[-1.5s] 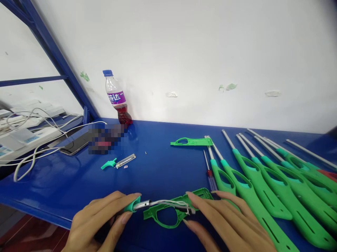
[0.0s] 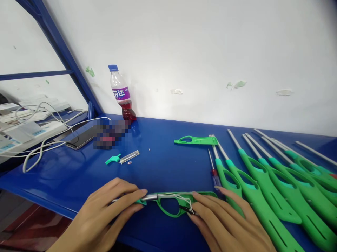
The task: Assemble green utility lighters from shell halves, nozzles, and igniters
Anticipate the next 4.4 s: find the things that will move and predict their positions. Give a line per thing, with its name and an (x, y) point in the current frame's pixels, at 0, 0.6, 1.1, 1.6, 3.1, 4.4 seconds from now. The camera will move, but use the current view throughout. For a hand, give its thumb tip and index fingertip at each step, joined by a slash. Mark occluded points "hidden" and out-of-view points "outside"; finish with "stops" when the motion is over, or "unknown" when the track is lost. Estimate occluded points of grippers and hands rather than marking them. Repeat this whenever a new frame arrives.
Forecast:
left hand: (135, 202)/(147, 193) (133, 196)/(149, 192) (130, 194)/(148, 192) (132, 194)/(149, 190) (132, 192)/(151, 191) (125, 196)/(151, 192)
right hand: (199, 213)/(190, 207) (200, 223)/(187, 207) unknown

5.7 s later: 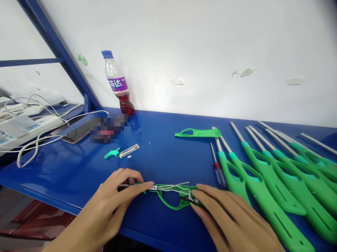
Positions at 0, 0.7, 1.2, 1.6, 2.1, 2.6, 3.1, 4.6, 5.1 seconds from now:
metal nozzle with teal collar and wired igniter: (153, 188) (150, 188) (151, 188) (151, 187) (114, 184) (117, 185) (118, 184) (125, 177) (126, 177)
green lighter shell half, open side up: (184, 197) (186, 195) (186, 195) (186, 195) (186, 195) (193, 193) stops
teal plastic trigger: (112, 153) (113, 153) (114, 153) (112, 151) (174, 199) (177, 198) (180, 199) (175, 195) (180, 198)
left hand: (128, 187)/(155, 184) (120, 161)/(130, 155) (111, 154)/(116, 149) (105, 156)/(110, 148) (153, 194)/(171, 190) (158, 194)/(171, 195) (162, 192)/(175, 195) (157, 188)/(175, 188) (160, 189)/(178, 192)
right hand: (202, 208)/(193, 192) (203, 206)/(193, 195) (203, 206)/(193, 194) (204, 208)/(194, 196) (206, 205)/(194, 197) (208, 204)/(194, 196) (210, 206)/(193, 199) (211, 207)/(193, 196) (204, 209)/(194, 196)

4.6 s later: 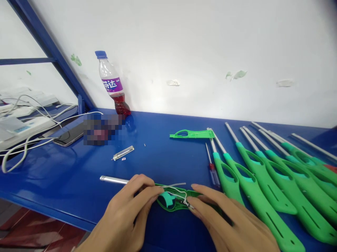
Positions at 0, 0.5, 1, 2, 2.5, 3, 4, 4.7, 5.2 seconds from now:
green lighter shell half, open side up: (187, 197) (188, 198) (188, 201) (186, 206) (186, 206) (185, 205) (188, 202) stops
teal plastic trigger: (168, 199) (173, 201) (175, 203) (176, 207) (176, 209) (176, 205) stops
left hand: (151, 192)/(169, 191) (154, 192)/(172, 195) (153, 191)/(171, 197) (156, 196)/(173, 202) (155, 196)/(171, 204) (157, 193)/(174, 199) (167, 205)/(177, 202) (168, 206)/(178, 200) (167, 205)/(178, 198)
right hand: (205, 209)/(188, 199) (198, 211)/(188, 198) (203, 210)/(187, 205) (202, 209)/(192, 211) unknown

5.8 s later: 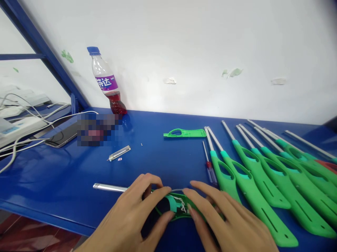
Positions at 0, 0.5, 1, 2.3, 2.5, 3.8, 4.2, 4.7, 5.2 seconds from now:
metal nozzle with teal collar and wired igniter: (113, 188) (110, 191) (143, 197) stops
clear plastic gas tank: (120, 153) (120, 153) (123, 151) (180, 165) (178, 167) (177, 163) (175, 164) (175, 165) (178, 167)
tiny silver valve lever: (120, 159) (120, 159) (120, 159) (120, 158) (123, 158) (160, 157) (160, 157) (160, 160) (161, 161)
left hand: (165, 203)/(174, 192) (159, 203)/(173, 195) (119, 148)/(120, 147) (123, 158)/(120, 156) (125, 156)/(121, 159) (161, 150)/(160, 151) (160, 155)/(164, 156) (163, 155)/(163, 166) (163, 155)/(162, 162)
right hand: (201, 206)/(185, 192) (205, 208)/(183, 197) (213, 207)/(185, 200) (191, 170)/(179, 152) (193, 171)/(177, 155) (191, 170)/(178, 158) (191, 171)/(177, 158) (194, 168)/(179, 157) (188, 174)/(178, 160)

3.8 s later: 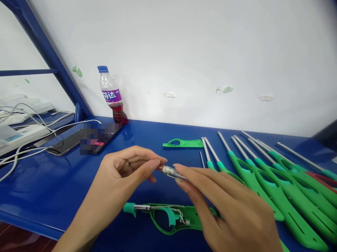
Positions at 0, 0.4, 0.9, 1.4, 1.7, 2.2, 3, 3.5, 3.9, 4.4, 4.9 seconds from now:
clear plastic gas tank: (175, 174) (174, 175) (174, 175) (176, 177) (176, 177) (177, 182) (176, 183) (183, 184) (204, 191) (202, 197) (200, 198)
tiny silver valve lever: (161, 168) (161, 168) (162, 171) (163, 172) (163, 173) (163, 181) (162, 184) (168, 181) (190, 189) (186, 194) (188, 202)
left hand: (161, 160)/(160, 161) (161, 166)/(164, 166) (163, 166)/(163, 175) (163, 166)/(162, 172) (161, 168)/(160, 164) (163, 177)/(169, 176) (167, 177)/(169, 167) (169, 172)/(167, 163) (177, 206)/(184, 200) (176, 196)/(179, 205) (174, 198)/(180, 208)
right hand: (188, 180)/(177, 169) (188, 181)/(175, 169) (190, 178)/(177, 168) (185, 183)/(177, 170) (188, 183)/(178, 171) (189, 179)/(182, 180) (188, 177)/(184, 180) (183, 189)/(184, 192) (209, 190)/(201, 199) (200, 193)/(202, 206) (204, 192)/(198, 200)

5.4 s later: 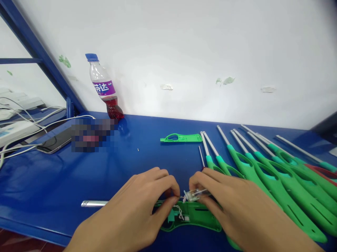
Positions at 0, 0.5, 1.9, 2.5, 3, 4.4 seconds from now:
metal nozzle with teal collar and wired igniter: (95, 204) (95, 204) (95, 204) (95, 204) (96, 199) (100, 195)
clear plastic gas tank: (197, 195) (197, 194) (189, 195) (186, 196) (195, 190) (195, 194)
tiny silver valve lever: (185, 196) (184, 196) (182, 194) (181, 195) (181, 188) (181, 193)
left hand: (171, 196)/(177, 205) (172, 195)/(178, 204) (172, 198)/(178, 208) (171, 196)/(177, 207) (171, 188)/(175, 196) (171, 190)/(175, 204)
right hand: (207, 190)/(196, 195) (209, 191)/(198, 197) (205, 184)/(201, 201) (208, 184)/(204, 205) (195, 190)/(192, 192) (196, 192)/(202, 204)

